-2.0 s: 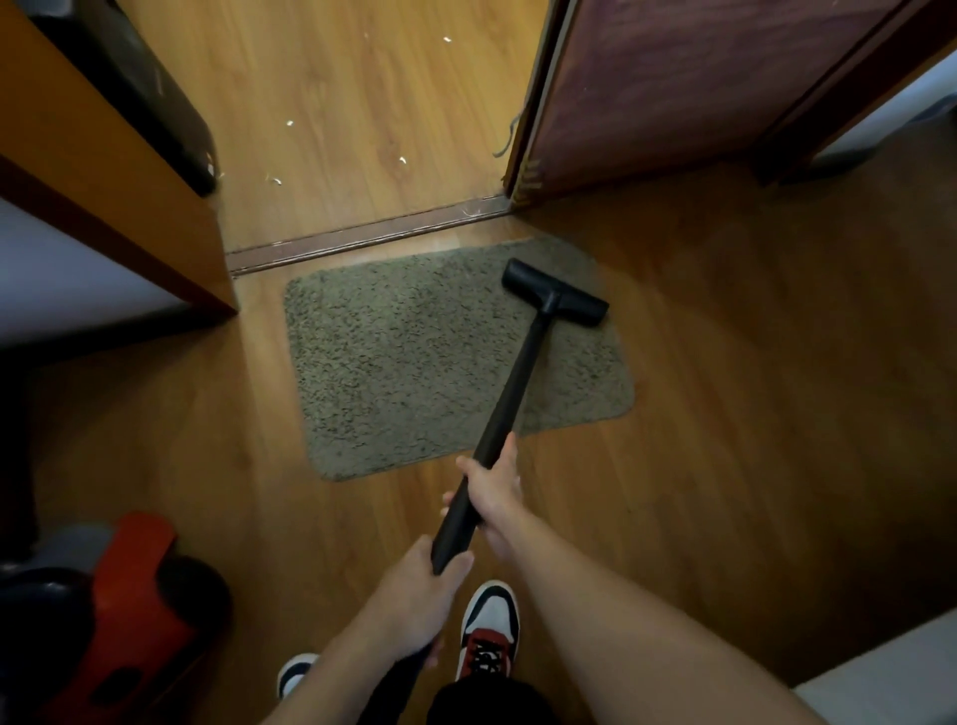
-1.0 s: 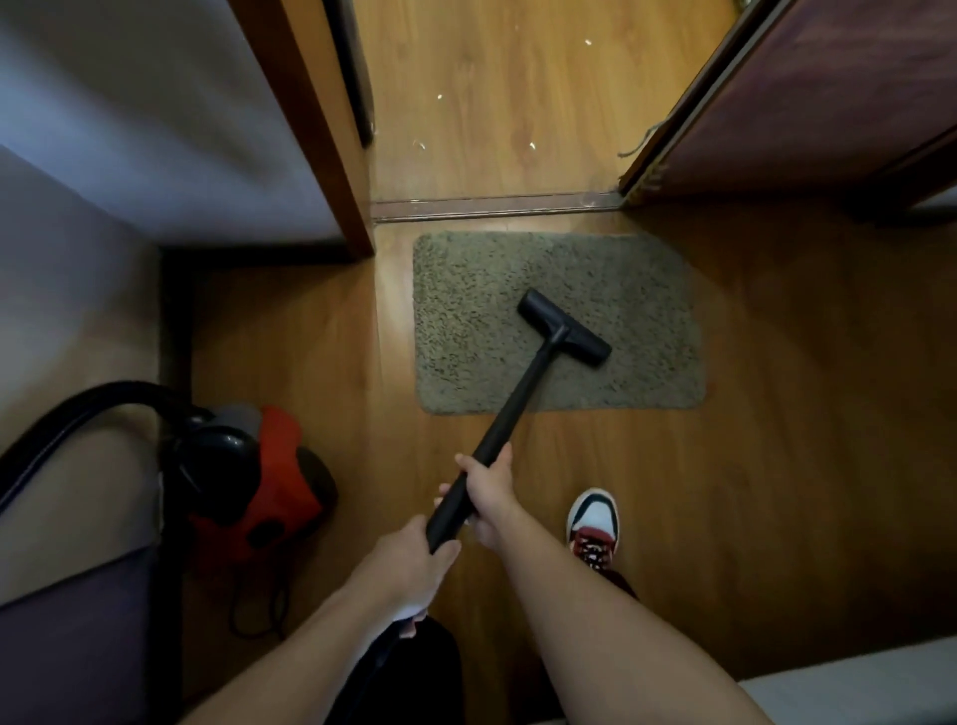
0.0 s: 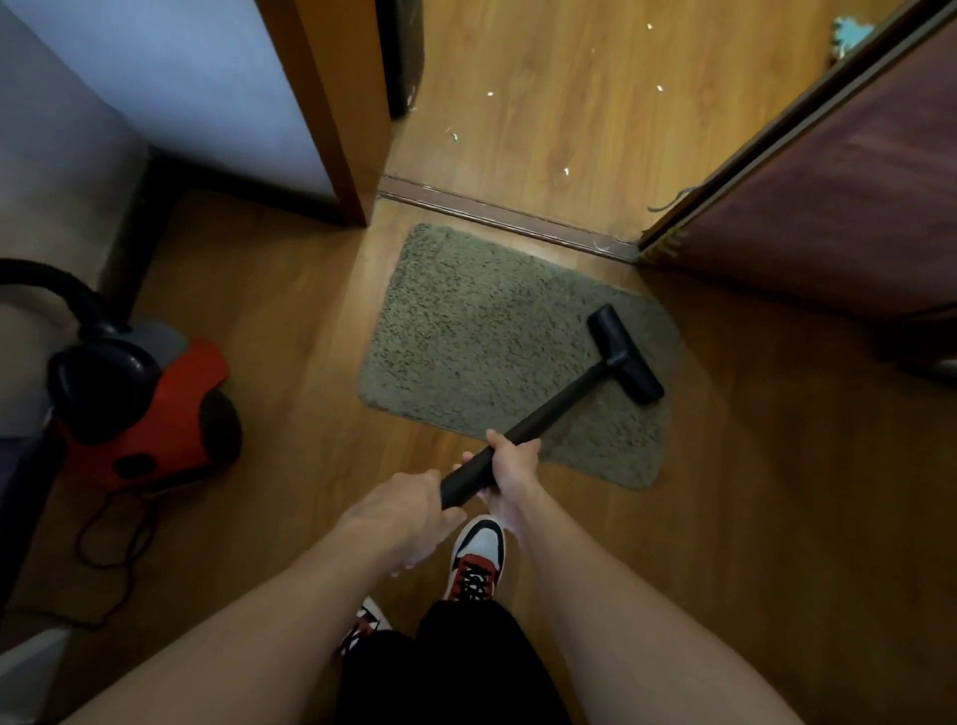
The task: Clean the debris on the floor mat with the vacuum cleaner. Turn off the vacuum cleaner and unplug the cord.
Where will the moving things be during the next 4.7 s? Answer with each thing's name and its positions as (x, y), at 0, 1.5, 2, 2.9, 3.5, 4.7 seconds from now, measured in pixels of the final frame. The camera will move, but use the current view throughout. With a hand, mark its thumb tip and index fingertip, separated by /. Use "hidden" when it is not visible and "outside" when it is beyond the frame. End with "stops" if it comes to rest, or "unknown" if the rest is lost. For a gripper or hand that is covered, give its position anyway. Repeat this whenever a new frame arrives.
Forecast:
black vacuum wand with floor nozzle: (520, 433) (109, 408) outside outside outside outside
left hand: (464, 509)/(443, 502) (36, 445)/(21, 386) outside outside (16, 482)/outside outside
right hand: (485, 438)/(526, 436) (132, 463)/(116, 439) outside outside outside outside

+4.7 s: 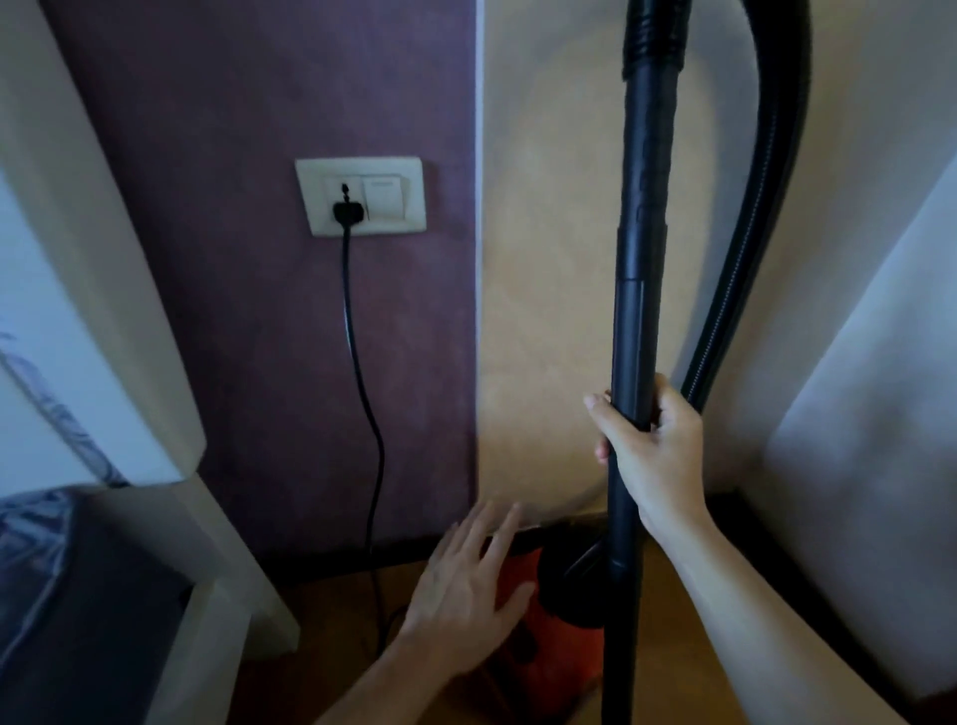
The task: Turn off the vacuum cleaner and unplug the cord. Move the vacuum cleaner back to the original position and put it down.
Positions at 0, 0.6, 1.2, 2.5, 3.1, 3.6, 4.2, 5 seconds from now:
black vacuum wand with floor nozzle: (631, 411) (555, 359) (532, 373) (526, 392) (581, 412) (746, 416) (727, 450) (737, 462)
red and black vacuum cleaner body: (556, 620) (556, 620) (556, 620) (556, 620) (556, 620) (556, 620) (556, 620) (553, 645)
black power plug with cord: (348, 214) (348, 214) (346, 214) (358, 267) (414, 374) (512, 505) (577, 551) (570, 560)
left hand: (533, 579)/(519, 497) (365, 270)/(321, 208) (355, 207)/(320, 222) (366, 264)/(357, 292) (427, 371)/(425, 391) (529, 521)/(517, 500) (596, 581)/(574, 557) (581, 583)/(570, 600)
right hand: (592, 400)/(608, 403) (513, 358)/(530, 362) (491, 375)/(507, 384) (486, 398)/(505, 401) (537, 410)/(555, 417) (688, 409)/(714, 406) (674, 441)/(702, 414) (696, 450)/(720, 426)

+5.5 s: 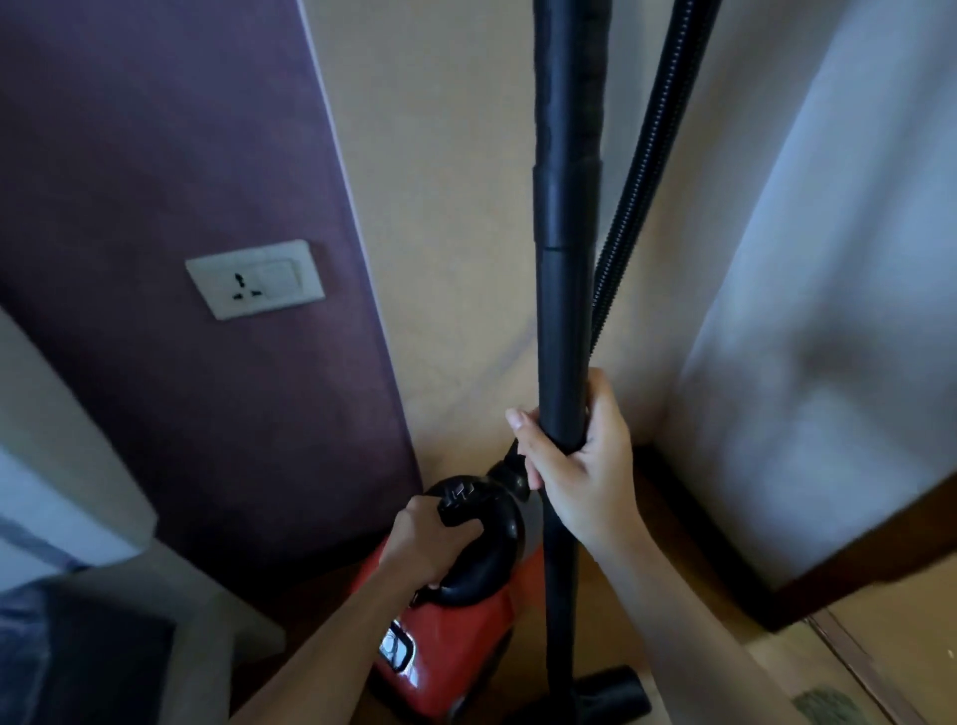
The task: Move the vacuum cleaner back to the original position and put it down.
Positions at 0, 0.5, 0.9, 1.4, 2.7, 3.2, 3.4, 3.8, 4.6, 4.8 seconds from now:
black power plug with cord: (456, 504) outside hidden hidden hidden hidden hidden hidden hidden hidden
left hand: (471, 527)/(462, 544) outside unknown

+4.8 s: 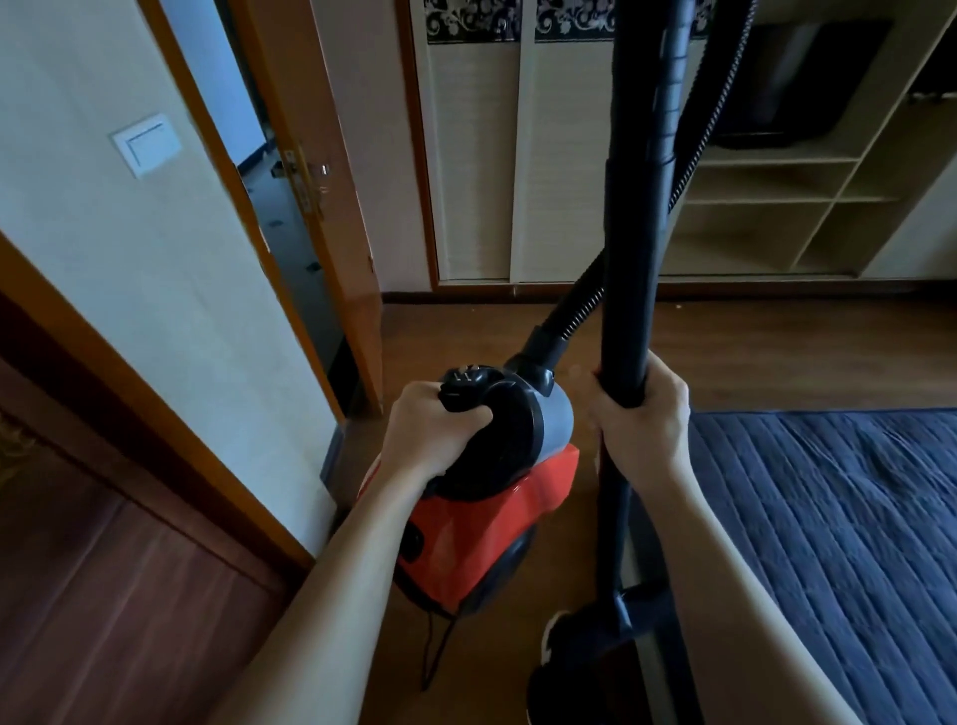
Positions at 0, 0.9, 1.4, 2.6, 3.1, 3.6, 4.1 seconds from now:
black vacuum wand with floor nozzle: (624, 374) (613, 173) (577, 126) (725, 99) (788, 105) (840, 80) (898, 87)
red and black vacuum cleaner body: (476, 490) (536, 243) (523, 191) (665, 138) (726, 136) (779, 112) (831, 117)
black power plug with cord: (464, 390) (527, 196) (523, 162) (675, 114) (740, 113) (802, 96) (856, 98)
left hand: (477, 417)/(460, 436) (535, 214)/(532, 215) (530, 168)/(523, 176) (675, 124)/(663, 121) (742, 121)/(733, 121) (802, 105)/(790, 100) (857, 105)/(846, 106)
right hand: (580, 377)/(607, 394) (587, 184)/(608, 179) (561, 135)/(569, 120) (712, 105)/(717, 95) (776, 114)/(778, 98) (833, 81)/(834, 79) (890, 91)/(891, 84)

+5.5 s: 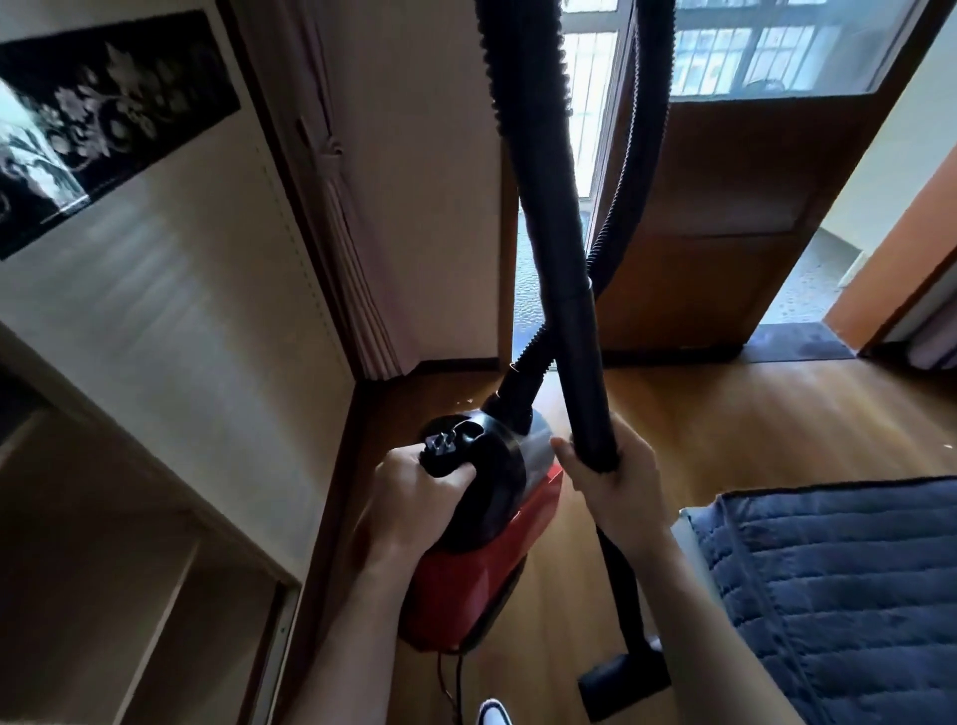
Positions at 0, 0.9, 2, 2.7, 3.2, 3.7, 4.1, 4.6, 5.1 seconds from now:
black vacuum wand with floor nozzle: (592, 437) (541, 220) (460, 178) (451, 214) (440, 278) (445, 300) (446, 297) (445, 308) (444, 314)
red and black vacuum cleaner body: (467, 531) (475, 296) (403, 271) (419, 316) (427, 385) (442, 413) (451, 413) (447, 418) (444, 421)
black power plug with cord: (441, 454) (456, 243) (387, 229) (403, 277) (415, 356) (431, 387) (438, 389) stops
left hand: (466, 468)/(457, 487) (469, 252)/(461, 257) (397, 234)/(397, 235) (413, 281)/(416, 279) (423, 357)/(425, 360) (439, 389)/(439, 394) stops
right hand: (555, 443)/(573, 444) (522, 228)/(533, 225) (445, 188)/(453, 189) (443, 224)/(445, 219) (432, 285)/(436, 280) (437, 303)/(442, 302) (436, 298)/(440, 294) (436, 324)/(442, 325) (435, 326)/(440, 325)

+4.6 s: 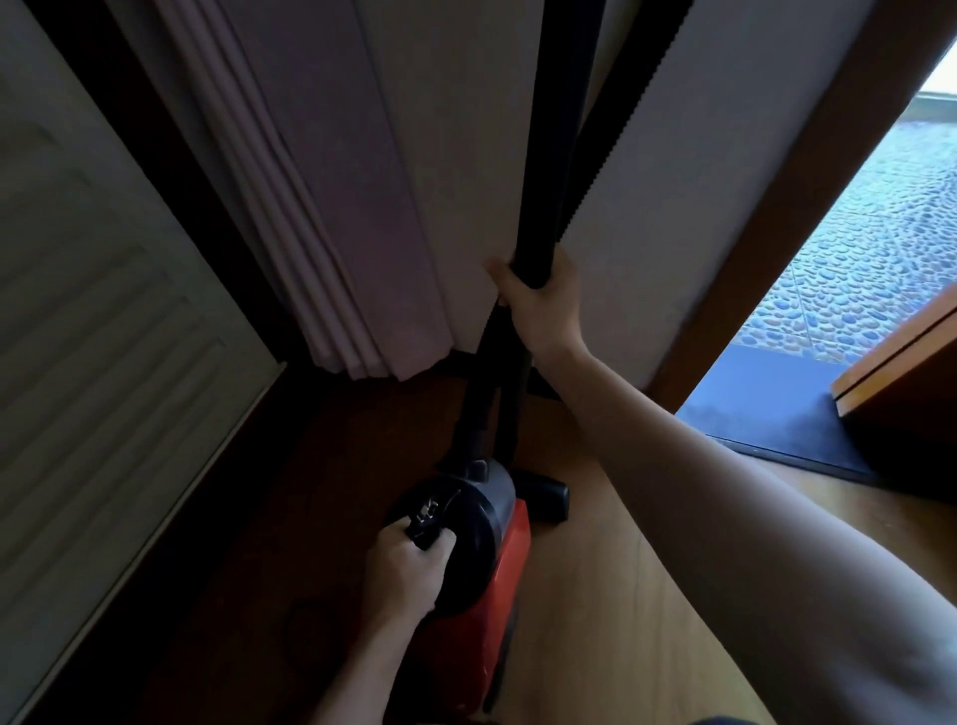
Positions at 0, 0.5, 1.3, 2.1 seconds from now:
black vacuum wand with floor nozzle: (541, 202) (532, 228) (550, 229) (534, 222)
red and black vacuum cleaner body: (456, 586) (441, 593) (453, 560) (453, 560)
black power plug with cord: (426, 523) (439, 508) (445, 502) (448, 490)
left hand: (446, 538)/(445, 560) (455, 520)/(450, 540) (469, 495)/(462, 495) (469, 485)/(463, 491)
right hand: (492, 264)/(512, 275) (486, 269)/(506, 270) (504, 279)/(523, 286) (489, 273)/(508, 281)

